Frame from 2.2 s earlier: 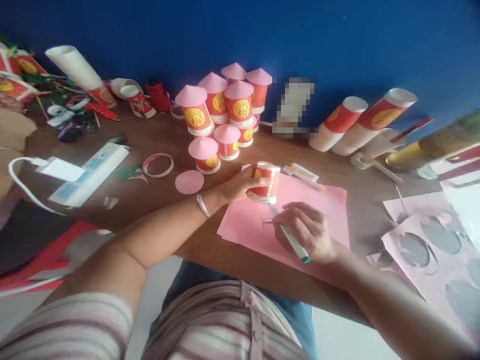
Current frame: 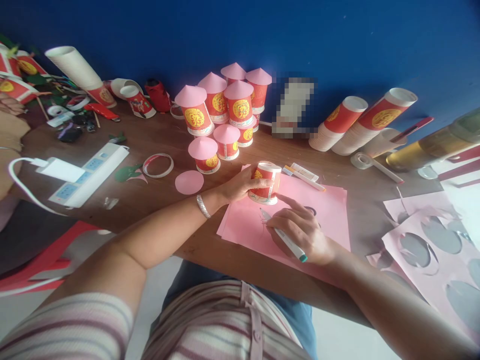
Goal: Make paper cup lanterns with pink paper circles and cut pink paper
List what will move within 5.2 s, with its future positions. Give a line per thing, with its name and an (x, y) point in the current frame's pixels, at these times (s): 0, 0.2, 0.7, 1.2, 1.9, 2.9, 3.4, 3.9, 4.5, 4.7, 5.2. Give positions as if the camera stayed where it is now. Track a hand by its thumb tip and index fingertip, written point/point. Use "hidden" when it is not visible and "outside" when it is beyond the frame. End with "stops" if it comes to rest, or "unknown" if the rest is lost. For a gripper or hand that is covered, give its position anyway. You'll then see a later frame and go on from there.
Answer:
white marker with green end: (283, 236) (283, 236) (282, 236) (280, 239) (288, 231) (291, 229) (291, 226) (291, 226) (292, 225) (292, 226) (286, 238)
left hand: (277, 184)/(272, 179) (276, 183)/(276, 172) (272, 179)/(276, 166) (278, 187)/(275, 177) (274, 182)/(274, 175) (274, 182)/(276, 178) (274, 184)/(273, 181) (275, 186)/(273, 182) (274, 184)/(273, 180) (275, 185)/(272, 181) (273, 184)/(275, 178)
right hand: (273, 224)/(266, 229) (273, 226)/(266, 233) (272, 225)/(265, 233) (268, 229)/(263, 235) (276, 220)/(271, 220) (279, 216)/(277, 219) (279, 214)/(276, 217) (278, 214)/(275, 214) (282, 214)/(275, 215) (280, 214)/(276, 216) (275, 225)/(270, 234)

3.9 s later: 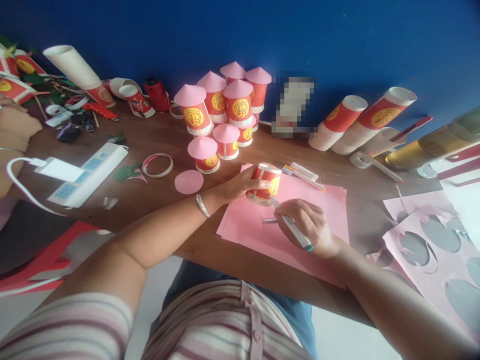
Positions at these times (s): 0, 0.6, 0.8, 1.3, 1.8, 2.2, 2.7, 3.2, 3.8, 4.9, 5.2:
white marker with green end: (291, 225) (292, 225) (292, 226) (285, 237) (288, 235) (286, 232) (288, 229) (292, 234) (288, 231) (286, 228) (285, 237)
right hand: (278, 214)/(275, 214) (282, 213)/(275, 215) (279, 213)/(275, 216) (275, 225)/(270, 234) (276, 220)/(270, 226) (276, 218)/(271, 221) (278, 216)/(276, 220) (280, 218)/(276, 224) (276, 217)/(273, 221) (279, 217)/(271, 218) (275, 223)/(268, 228)

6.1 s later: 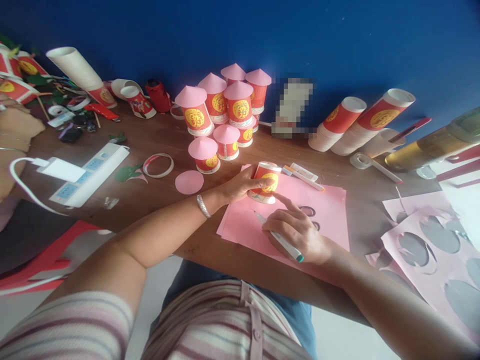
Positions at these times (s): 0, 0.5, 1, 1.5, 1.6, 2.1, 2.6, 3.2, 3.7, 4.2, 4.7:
white marker with green end: (279, 237) (288, 233) (284, 230) (289, 228) (289, 227) (289, 226) (290, 225) (290, 226) (291, 234) (285, 235) (285, 231)
right hand: (268, 228)/(264, 233) (276, 219)/(271, 223) (274, 219)/(268, 221) (277, 217)/(273, 220) (278, 216)/(274, 219) (277, 215)/(273, 216) (277, 214)/(273, 214) (279, 214)/(274, 215) (279, 219)/(274, 224) (277, 220)/(269, 225) (276, 217)/(270, 222)

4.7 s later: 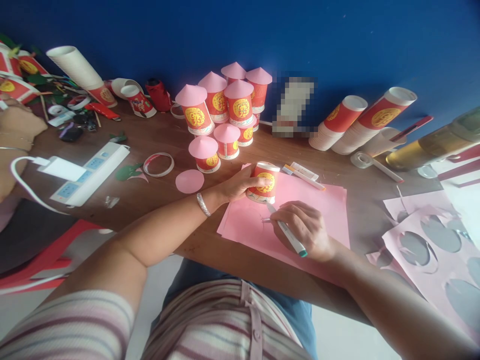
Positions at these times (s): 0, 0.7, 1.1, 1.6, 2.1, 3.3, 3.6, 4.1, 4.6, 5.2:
right hand: (276, 216)/(270, 221) (278, 218)/(271, 225) (275, 218)/(267, 221) (277, 216)/(271, 219) (274, 222)/(268, 231) (276, 219)/(268, 221) (274, 217)/(268, 220) (276, 216)/(271, 219) (277, 214)/(274, 215) (277, 213)/(272, 213)

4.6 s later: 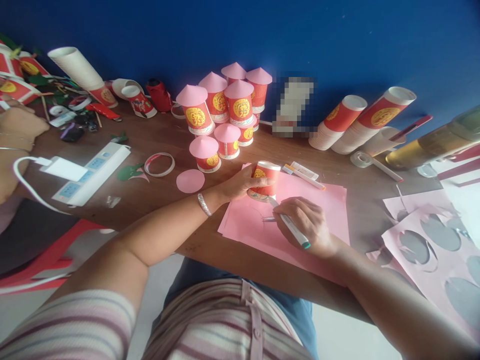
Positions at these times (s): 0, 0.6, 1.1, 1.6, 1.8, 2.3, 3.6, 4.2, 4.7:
right hand: (277, 213)/(275, 214) (277, 212)/(273, 212) (280, 211)/(273, 209) (280, 212)/(272, 211) (279, 212)/(273, 211) (277, 219)/(268, 223) (277, 215)/(273, 217) (278, 216)/(268, 221) (277, 216)/(268, 220)

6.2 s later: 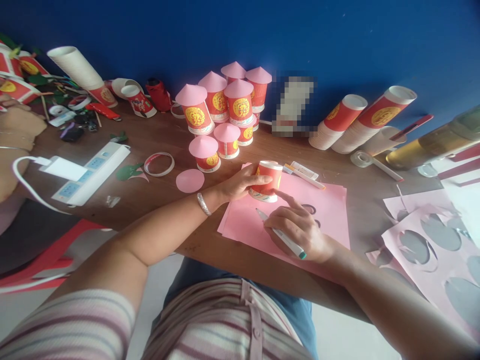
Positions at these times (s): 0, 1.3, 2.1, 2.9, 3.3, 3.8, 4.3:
left hand: (275, 180)/(275, 176) (269, 178)/(274, 166) (273, 182)/(276, 175) (269, 180)/(275, 169) (269, 182)/(279, 173) (268, 181)/(274, 173) (268, 180)/(273, 174)
right hand: (272, 226)/(264, 231) (274, 223)/(265, 227) (270, 227)/(263, 230) (271, 225)/(266, 230) (271, 223)/(267, 226) (274, 222)/(269, 225) (278, 216)/(273, 219)

